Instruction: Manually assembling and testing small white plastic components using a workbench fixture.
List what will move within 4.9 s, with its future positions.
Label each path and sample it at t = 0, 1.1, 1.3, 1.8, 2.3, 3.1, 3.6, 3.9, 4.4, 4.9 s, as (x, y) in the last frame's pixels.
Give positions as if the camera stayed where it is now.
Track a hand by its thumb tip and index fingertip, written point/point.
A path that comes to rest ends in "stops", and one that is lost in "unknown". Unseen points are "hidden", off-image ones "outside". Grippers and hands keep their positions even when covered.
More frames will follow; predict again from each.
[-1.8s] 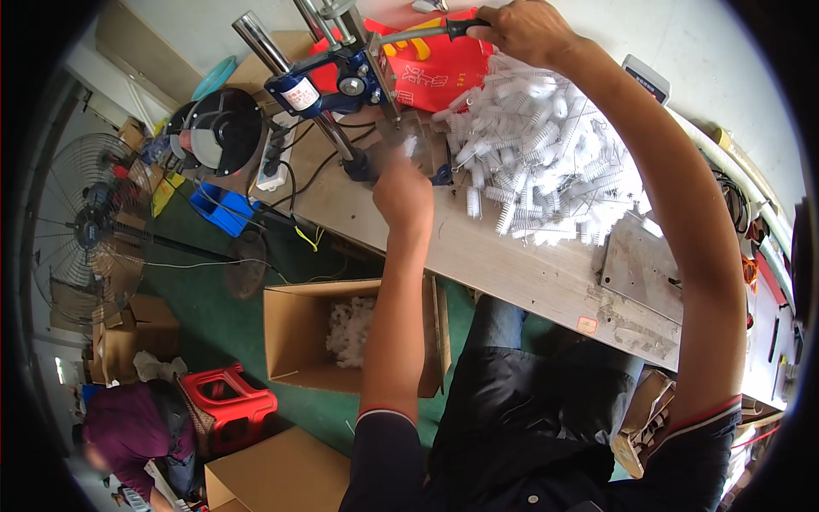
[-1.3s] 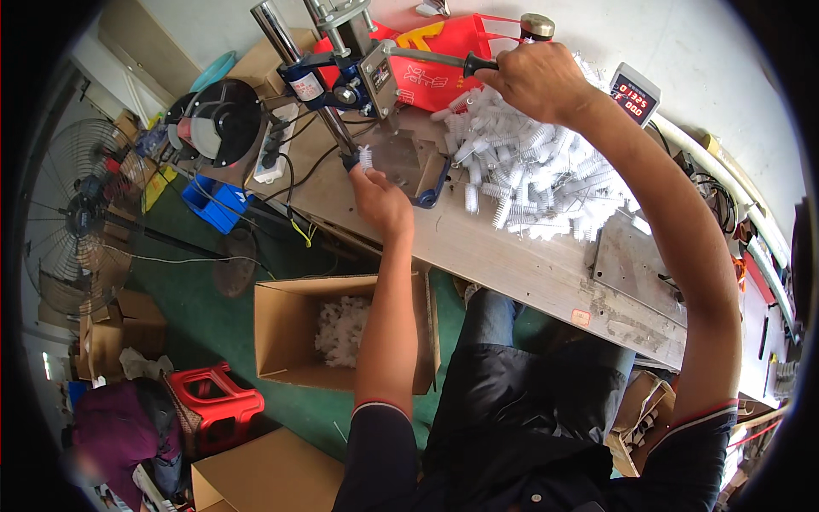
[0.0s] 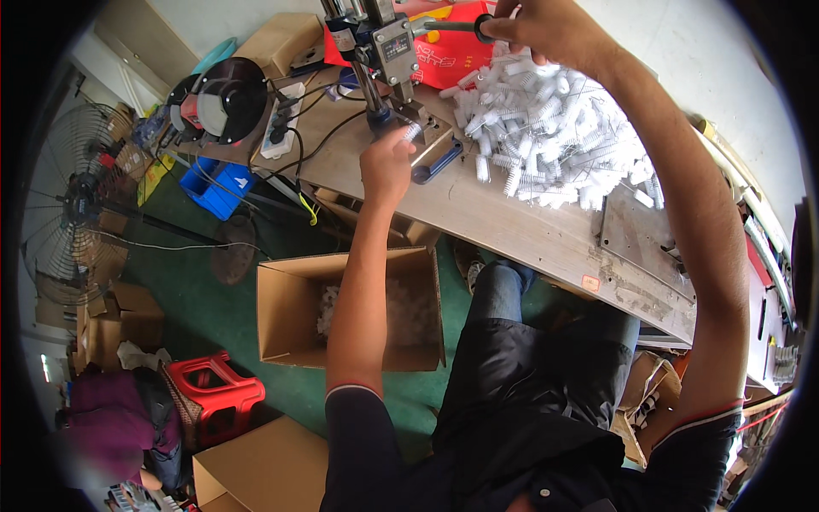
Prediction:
press lever with black grip: (482, 27) (485, 58) (488, 67) (478, 82) (464, 86) outside stops
small white bristle brush: (411, 132) (409, 130) (410, 130) (408, 130) (392, 136) hidden hidden hidden hidden hidden
small white bristle brush: hidden hidden hidden hidden (637, 197) (637, 197) (637, 197) (631, 200) (661, 234) (658, 264)
left hand: (402, 142)/(406, 129) (403, 141)/(407, 127) (405, 139)/(409, 124) (403, 137)/(407, 126) (386, 140)/(393, 130) (382, 282)/(373, 266) (600, 232)/(609, 227) (619, 197)/(628, 189) (662, 248)/(659, 247) (671, 248)/(666, 248)
right hand: (499, 32)/(514, 29) (491, 65)/(510, 76) (490, 79)/(506, 84) (476, 98)/(493, 95) (457, 102)/(477, 103) (550, 93)/(562, 67) (649, 281)/(652, 281) (645, 277)/(646, 278) (653, 279)/(655, 271) (652, 282)/(646, 280)

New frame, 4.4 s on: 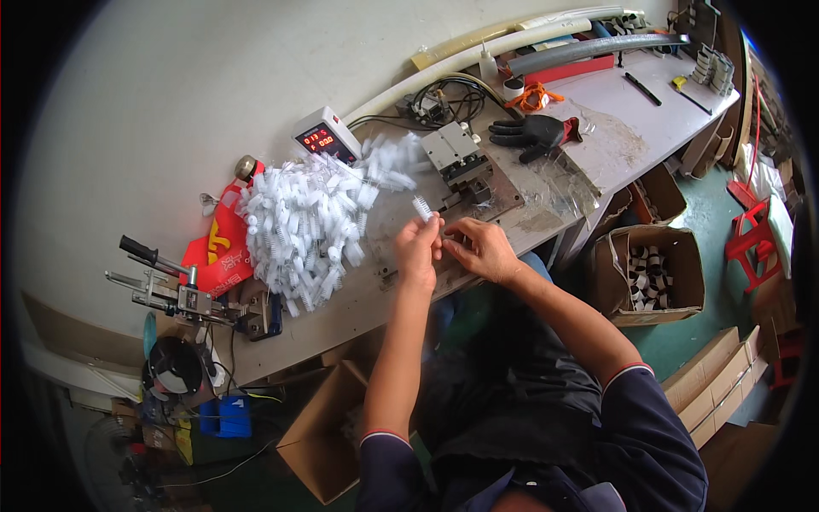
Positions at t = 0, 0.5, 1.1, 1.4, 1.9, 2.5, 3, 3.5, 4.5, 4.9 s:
small white bristle brush: (422, 209) (446, 228) (462, 218) (476, 204) (477, 198) (479, 195) (482, 199) (466, 194) (480, 203) (481, 198)
left hand: (435, 215)/(437, 215) (436, 208)/(441, 208) (441, 203)/(442, 210) (423, 205)/(422, 203) (433, 207)/(431, 203) (431, 206)/(429, 203) (438, 206)/(433, 204) (446, 211)/(446, 206) (456, 242)/(464, 235) (394, 384)/(391, 381)
right hand: (448, 246)/(450, 235) (458, 243)/(460, 244) (475, 238)/(476, 236) (486, 217)/(491, 218) (485, 211)/(491, 213) (487, 207)/(493, 209) (480, 201)/(490, 206) (479, 200)/(486, 206) (473, 201)/(480, 212) (474, 200)/(477, 208)

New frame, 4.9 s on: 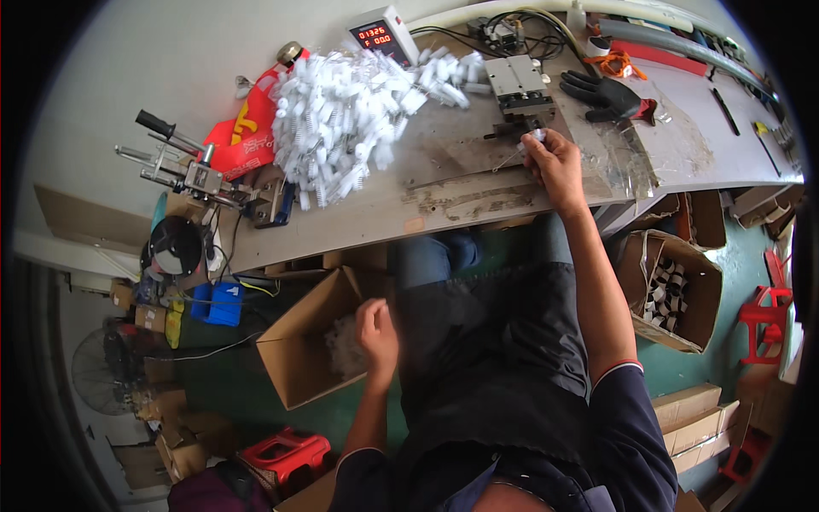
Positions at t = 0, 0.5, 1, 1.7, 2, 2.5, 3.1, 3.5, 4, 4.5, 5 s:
press lever with black grip: (171, 131) (171, 131) hidden hidden hidden hidden hidden hidden hidden hidden (228, 136)
small white bristle brush: (532, 138) (534, 141) (537, 138) (541, 149) (543, 136) (402, 234) (324, 254) (259, 212) (257, 199) stops
left hand: (384, 307)/(383, 302) (420, 381)/(421, 376) (447, 375)/(448, 373) (410, 372)/(410, 371) (411, 376)/(410, 372) (338, 341)/(340, 336) (321, 265)/(331, 254) (260, 220)/(267, 214) (258, 205)/(265, 201) stops
right hand: (525, 137)/(525, 147) (528, 137)/(530, 146) (529, 135)/(532, 144) (537, 145)/(537, 148) (538, 129)/(541, 138) (398, 232)/(400, 237) (320, 262)/(323, 255) (258, 178)/(262, 163) (168, 112)/(175, 97) (130, 120)/(140, 117) (234, 131)/(248, 116)

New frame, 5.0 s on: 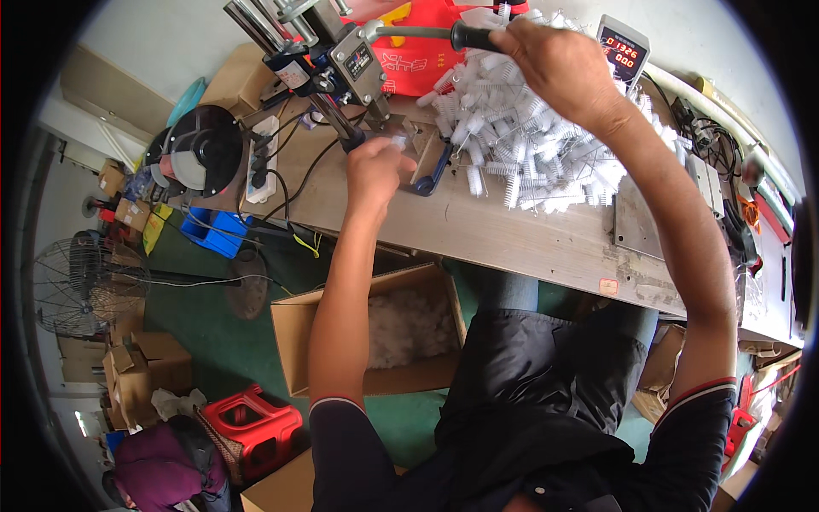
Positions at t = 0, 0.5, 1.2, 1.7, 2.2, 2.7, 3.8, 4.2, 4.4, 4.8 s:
press lever with black grip: (458, 36) (452, 66) (423, 79) outside stops
small white bristle brush: (398, 143) (390, 146) (380, 152) (379, 265) (392, 329) hidden hidden hidden hidden hidden
small white bristle brush: hidden hidden hidden hidden hidden (632, 285) (689, 250) (692, 247) stops
left hand: (396, 147)/(406, 148) (391, 146)/(398, 150) (380, 150)/(386, 154) (377, 275)/(383, 274) (400, 333)/(391, 320) (599, 297)/(620, 278) (680, 192)/(673, 186) (669, 189)/(667, 182) stops
right hand: (496, 41)/(516, 37) (475, 86)/(504, 94) (451, 107)/(473, 107) (672, 177)/(674, 169) (668, 186)/(667, 188) (637, 303)/(640, 304) (687, 275)/(686, 276) (689, 267)/(688, 272) stops

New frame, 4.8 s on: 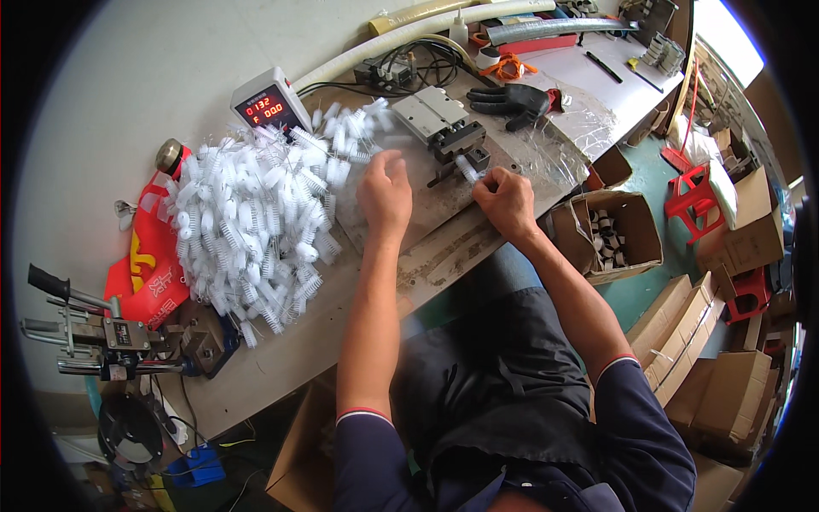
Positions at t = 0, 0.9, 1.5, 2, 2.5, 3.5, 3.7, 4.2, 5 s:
small white bristle brush: (466, 168) (466, 175) (458, 164) (453, 163) (464, 187) (332, 169) (341, 161) (331, 169) (337, 170)
left hand: (400, 163)/(397, 156) (400, 161)/(392, 156) (439, 179)/(429, 181) (426, 187)/(428, 181) (465, 195)/(463, 182) (340, 174)/(327, 168) (346, 170)/(333, 165) (339, 175)/(326, 169) (345, 173)/(327, 169)
right hand: (480, 185)/(484, 188) (475, 178)/(482, 182) (473, 179)/(482, 184) (484, 177)/(485, 167) (474, 183)/(469, 184) (383, 152)/(381, 149) (382, 141)/(390, 141) (345, 170)/(358, 165) (454, 219)/(455, 218)

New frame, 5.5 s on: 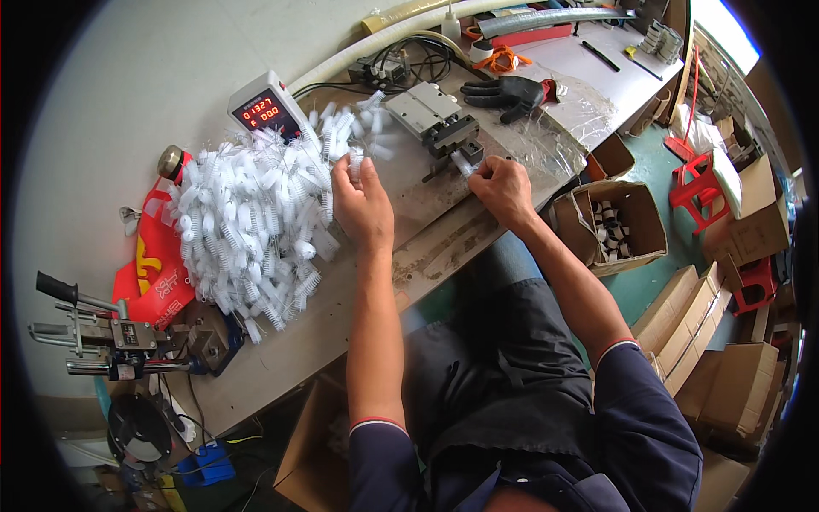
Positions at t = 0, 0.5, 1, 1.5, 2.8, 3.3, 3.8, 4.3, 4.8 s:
small white bristle brush: (356, 161) (363, 161) (367, 160) (371, 160) (410, 192) (337, 177) hidden hidden hidden
small white bristle brush: (462, 164) (463, 161) (465, 160) (466, 162) (449, 182) hidden hidden hidden hidden
left hand: (366, 161)/(349, 157) (373, 159)/(357, 156) (380, 157)/(364, 153) (383, 159)/(369, 158) (429, 195)/(431, 187) (358, 162)/(364, 160) (328, 168)/(343, 166) (331, 168)/(345, 166) (338, 170)/(348, 169)
right hand: (477, 179)/(481, 179) (477, 177)/(481, 179) (478, 175)/(484, 176) (476, 170)/(479, 172) (466, 165)/(462, 160) (434, 174)/(431, 166) (353, 172)/(361, 162) (386, 209)/(387, 198) (397, 202)/(373, 200)

